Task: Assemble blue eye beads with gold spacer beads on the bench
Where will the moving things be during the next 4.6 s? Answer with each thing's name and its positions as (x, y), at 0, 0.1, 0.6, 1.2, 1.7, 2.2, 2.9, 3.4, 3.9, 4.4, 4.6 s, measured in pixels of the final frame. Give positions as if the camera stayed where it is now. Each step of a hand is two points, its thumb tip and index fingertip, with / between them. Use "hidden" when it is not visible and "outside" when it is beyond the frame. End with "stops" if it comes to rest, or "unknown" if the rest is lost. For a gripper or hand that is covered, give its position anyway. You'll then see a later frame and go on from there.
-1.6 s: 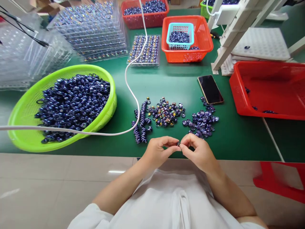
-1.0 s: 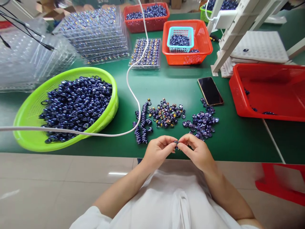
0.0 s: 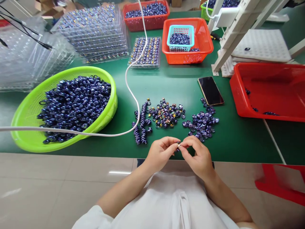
blue eye bead assembly with gold spacer: (178, 146) (179, 146) (179, 149) (178, 145) (180, 146) (182, 144) (181, 149) stops
left hand: (180, 145)/(181, 144) (180, 146)/(182, 144) (181, 147)/(181, 147) (178, 139)/(178, 138) (180, 140)/(179, 139) (180, 143)/(179, 142) (180, 147)/(183, 144) (179, 148)/(184, 144) (180, 148)/(183, 146) (181, 150)/(183, 149) (180, 151)/(183, 149)
right hand: (182, 147)/(181, 148) (183, 146)/(183, 148) (181, 147)/(183, 148) (175, 153)/(181, 147) (184, 149)/(183, 148) (187, 148)/(183, 143) (187, 152)/(185, 150) (186, 151)/(184, 150) (185, 147)/(183, 146) stops

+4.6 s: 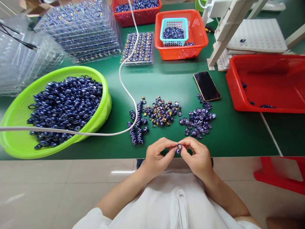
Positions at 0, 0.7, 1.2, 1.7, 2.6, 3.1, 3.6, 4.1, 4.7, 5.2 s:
blue eye bead assembly with gold spacer: (179, 149) (182, 148) (183, 148) (175, 139) (175, 142) (179, 142) (180, 149) (179, 143) (179, 146) (177, 148)
left hand: (176, 149)/(179, 148) (180, 147)/(182, 146) (181, 147)/(183, 145) (175, 138)/(175, 137) (175, 140)/(174, 137) (176, 146)/(180, 141) (176, 147)/(180, 145) (180, 147)/(181, 140) (179, 145)/(177, 139) (185, 154)/(184, 143)
right hand: (181, 146)/(178, 147) (185, 145)/(181, 146) (187, 144)/(183, 145) (192, 127)/(190, 128) (180, 143)/(178, 140) (182, 143)/(181, 139) (180, 145)/(177, 143) (184, 143)/(180, 140) (181, 145)/(177, 140) (179, 150)/(174, 149)

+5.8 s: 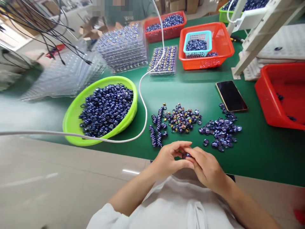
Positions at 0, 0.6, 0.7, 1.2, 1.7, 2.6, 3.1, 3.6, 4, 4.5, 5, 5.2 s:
blue eye bead assembly with gold spacer: hidden hidden hidden hidden hidden (200, 153) (198, 149) (199, 150) (197, 162) (195, 162) (194, 158) (195, 158)
left hand: (195, 167)/(193, 145) (113, 108)/(96, 101) (125, 113)/(113, 105) (181, 132)/(183, 133) (187, 138)/(186, 136) (198, 156)/(197, 145) (197, 154)/(200, 148) (197, 153)/(198, 149) (200, 161)/(200, 161) (197, 161)/(198, 163) (164, 135)/(168, 132) (165, 135)/(170, 134)
right hand: (191, 160)/(183, 150) (200, 152)/(194, 144) (199, 152)/(194, 145) (198, 153)/(191, 148) (198, 153)/(191, 148) (204, 149)/(202, 149) (201, 151)/(203, 152) (199, 157)/(202, 145) (199, 163)/(194, 157) (200, 163)/(194, 161) (200, 159)/(199, 160) (200, 158)/(199, 160)

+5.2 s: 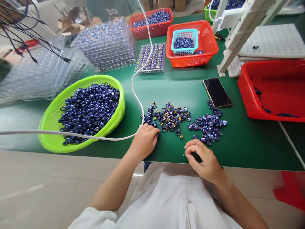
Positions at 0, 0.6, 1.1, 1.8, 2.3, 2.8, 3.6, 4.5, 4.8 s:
blue eye bead assembly with gold spacer: (184, 154) (182, 154) (186, 151) (186, 148) (185, 148) (188, 152) (181, 149) (187, 148) (184, 151)
left hand: (155, 134)/(160, 132) (176, 139)/(179, 137) (187, 147)/(187, 142) (185, 150)/(188, 145) (185, 150)/(188, 146) (186, 151)/(189, 146) (183, 147)/(182, 145) (187, 150)/(188, 145) (185, 148)/(186, 147)
right hand: (189, 154)/(188, 156) (187, 155)/(185, 156) (192, 154)/(189, 154) (191, 148)/(189, 150) (188, 148)/(188, 149) (186, 146)/(191, 150) (188, 152)/(186, 149) (189, 146)/(190, 149) (190, 151)/(187, 149)

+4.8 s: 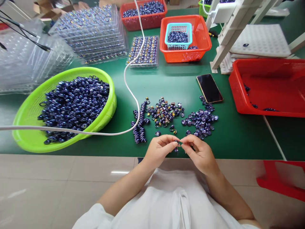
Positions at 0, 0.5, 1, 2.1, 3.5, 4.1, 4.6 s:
right hand: (184, 145)/(180, 144) (185, 151)/(178, 149) (186, 147)/(180, 143) (185, 143)/(181, 144) (190, 134)/(190, 134) (185, 142)/(185, 138) (183, 144)/(182, 141)

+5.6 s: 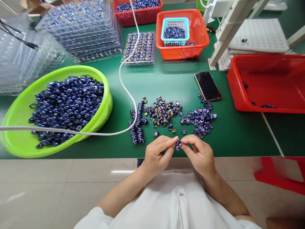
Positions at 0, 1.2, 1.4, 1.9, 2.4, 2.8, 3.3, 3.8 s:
blue eye bead assembly with gold spacer: (178, 144) (181, 146) (182, 148) (182, 150) (182, 145) (178, 148) (179, 151) (178, 153)
left hand: (174, 146)/(182, 139) (177, 149)/(184, 142) (178, 150)/(185, 142) (178, 150)/(184, 146) (179, 146)/(183, 140) (178, 144)/(176, 139) (179, 146)/(175, 142) (180, 148)/(174, 143)
right hand: (182, 145)/(182, 144) (183, 146)/(181, 143) (183, 147)/(181, 144) (181, 148)/(178, 145) (185, 145)/(181, 141) (183, 147)/(178, 138) (184, 150)/(177, 142) (181, 152)/(175, 146)

